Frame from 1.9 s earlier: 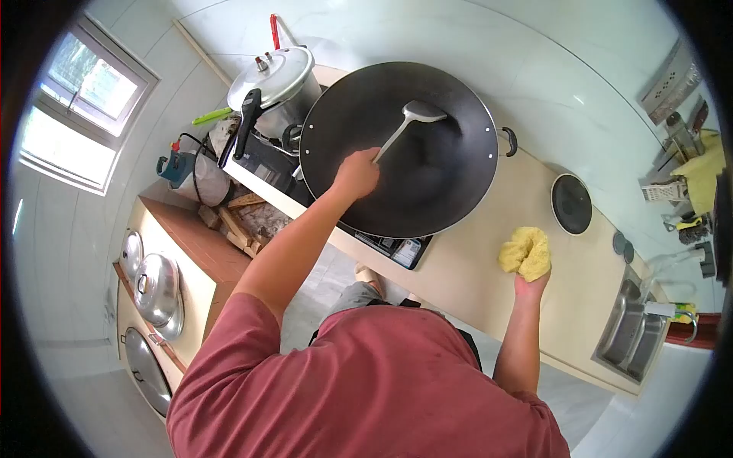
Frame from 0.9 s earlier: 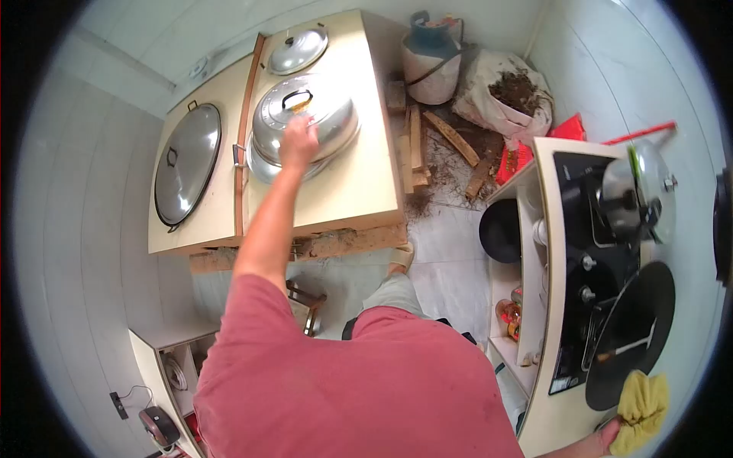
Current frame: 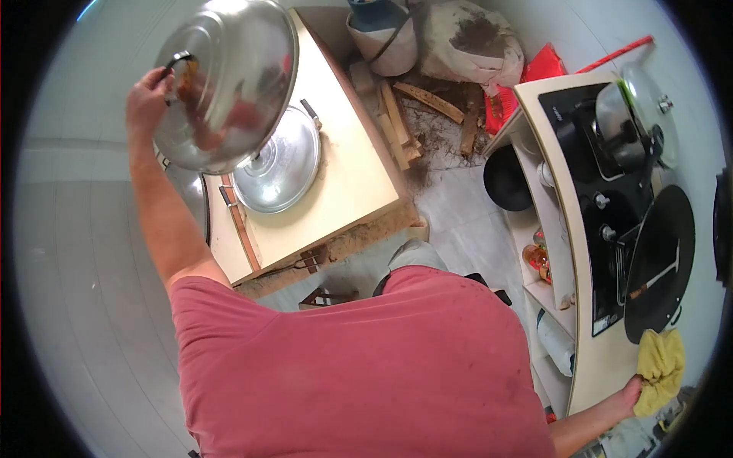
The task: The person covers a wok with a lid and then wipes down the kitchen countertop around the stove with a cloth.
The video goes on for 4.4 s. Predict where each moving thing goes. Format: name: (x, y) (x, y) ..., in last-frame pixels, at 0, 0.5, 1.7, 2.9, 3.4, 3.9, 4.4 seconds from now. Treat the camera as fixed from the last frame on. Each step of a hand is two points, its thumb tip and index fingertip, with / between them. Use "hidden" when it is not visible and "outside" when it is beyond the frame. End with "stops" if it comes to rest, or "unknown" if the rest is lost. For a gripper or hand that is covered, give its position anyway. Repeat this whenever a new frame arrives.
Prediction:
yellow cloth: (660, 370) (625, 440) outside (464, 288) (357, 240) (300, 229) (341, 197)
domed steel wok lid with black loop handle: (225, 85) (649, 103) (661, 287) (666, 244) stops
right hand: (673, 377)/(676, 363) (634, 442)/(641, 430) outside (469, 288)/(459, 264) (355, 255)/(346, 232) (299, 251)/(301, 242) (355, 231)/(340, 210)

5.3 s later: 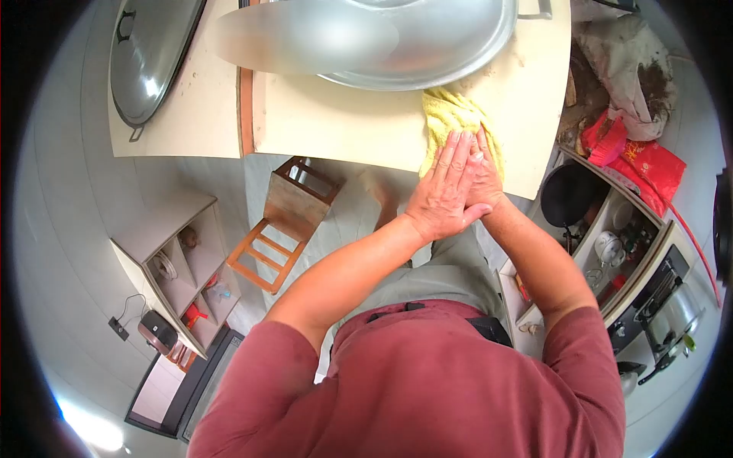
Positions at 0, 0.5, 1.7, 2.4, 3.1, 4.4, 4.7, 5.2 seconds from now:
yellow cloth: (455, 124) (332, 106) (530, 63) (529, 52) (526, 89) (521, 154) (548, 87) (548, 96)
left hand: (487, 210)/(481, 151) (376, 157)/(355, 117) (358, 145)/(353, 103) stops
right hand: (441, 184)/(437, 144) (358, 126)/(345, 98) (495, 81)/(513, 63) (495, 59)/(516, 49) (507, 103)/(521, 84) (534, 153)/(548, 139) (566, 83)/(560, 81) (566, 88)/(561, 93)

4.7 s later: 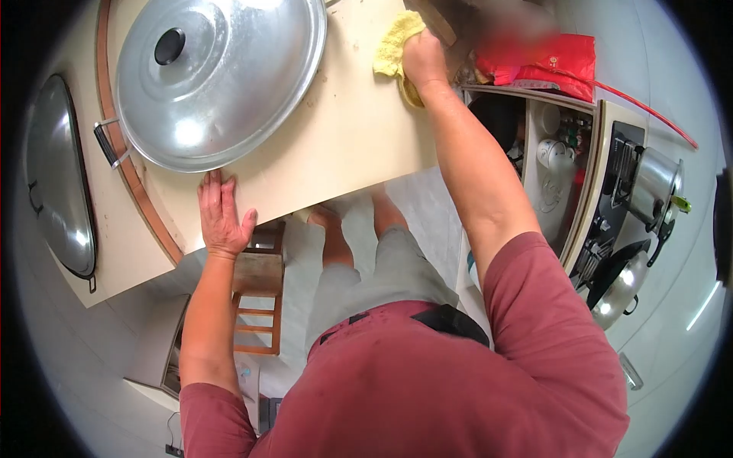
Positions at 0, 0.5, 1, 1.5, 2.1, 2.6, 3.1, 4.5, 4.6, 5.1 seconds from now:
yellow cloth: (399, 49) (402, 59) (400, 99) (375, 7) (361, 55) (357, 59) (343, 119) (358, 18) (363, 36) (345, 87)
right hand: (414, 34)/(410, 35) (415, 41)/(415, 47) (401, 99)/(427, 72) (351, 36)/outside (342, 96)/(332, 59) (349, 79)/(346, 37) (345, 126)/(322, 102) (347, 16)/outside (346, 57)/(351, 16) (338, 87)/(329, 55)

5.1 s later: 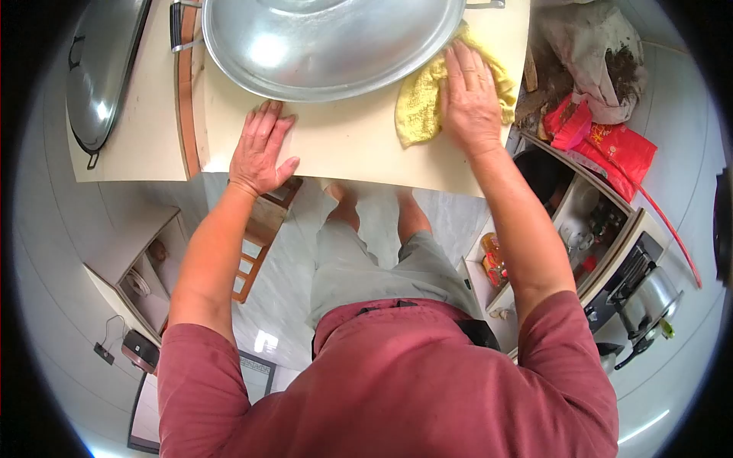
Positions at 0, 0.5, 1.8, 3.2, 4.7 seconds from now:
yellow cloth: (449, 89) (483, 62) (319, 121) hidden (422, 130)
left hand: (298, 158)/(289, 117) (297, 157)/(290, 117) (289, 165)/(272, 140) (447, 179)/(428, 138) (484, 173)/(456, 128)
right hand: (441, 85)/(450, 52) (464, 64)/(486, 35) (277, 177)/(271, 127) unknown

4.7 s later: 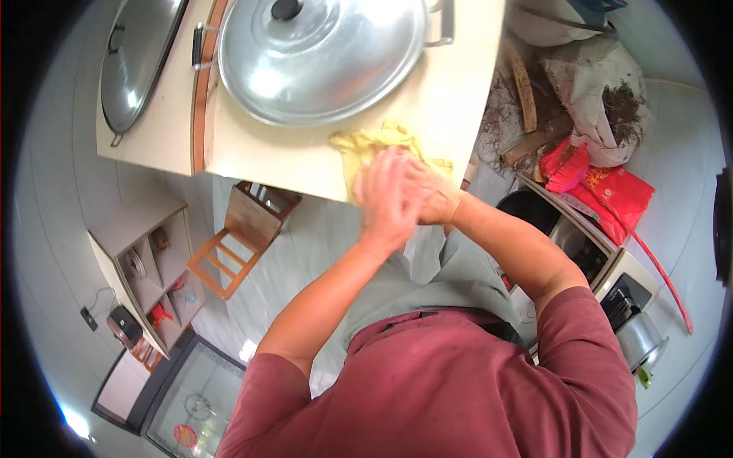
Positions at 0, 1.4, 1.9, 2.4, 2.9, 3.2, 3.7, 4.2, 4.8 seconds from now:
yellow cloth: (380, 158) (455, 1) outside outside outside outside outside outside outside
left hand: (430, 199)/(407, 157) (448, 147)/(449, 112) (444, 146)/(446, 112) stops
right hand: (390, 207)/(371, 176) outside outside outside outside outside outside outside outside

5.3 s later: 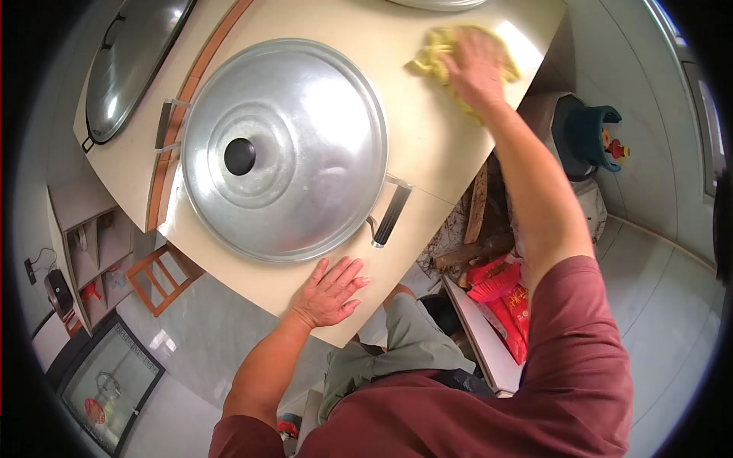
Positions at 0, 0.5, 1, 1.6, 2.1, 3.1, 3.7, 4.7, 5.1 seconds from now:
yellow cloth: (464, 62) (442, 161) (455, 87) (475, 88) (345, 278) (128, 204) (101, 172) (128, 151) (133, 160)
left hand: (355, 300)/(364, 277) (354, 301)/(361, 279) (356, 300)/(362, 278) (355, 300)/(363, 278) (295, 333)/(296, 328) (180, 334)/(180, 326) (137, 275)/(138, 263) (126, 177)/(118, 151) (126, 194)/(116, 164)
right hand: (440, 54)/(456, 26) (448, 170)/(432, 143) (446, 89)/(445, 56) (459, 106)/(469, 69) (337, 311)/(323, 283) (124, 217)/(116, 194) (102, 189)/(96, 173) (124, 167)/(123, 142) (127, 180)/(128, 155)

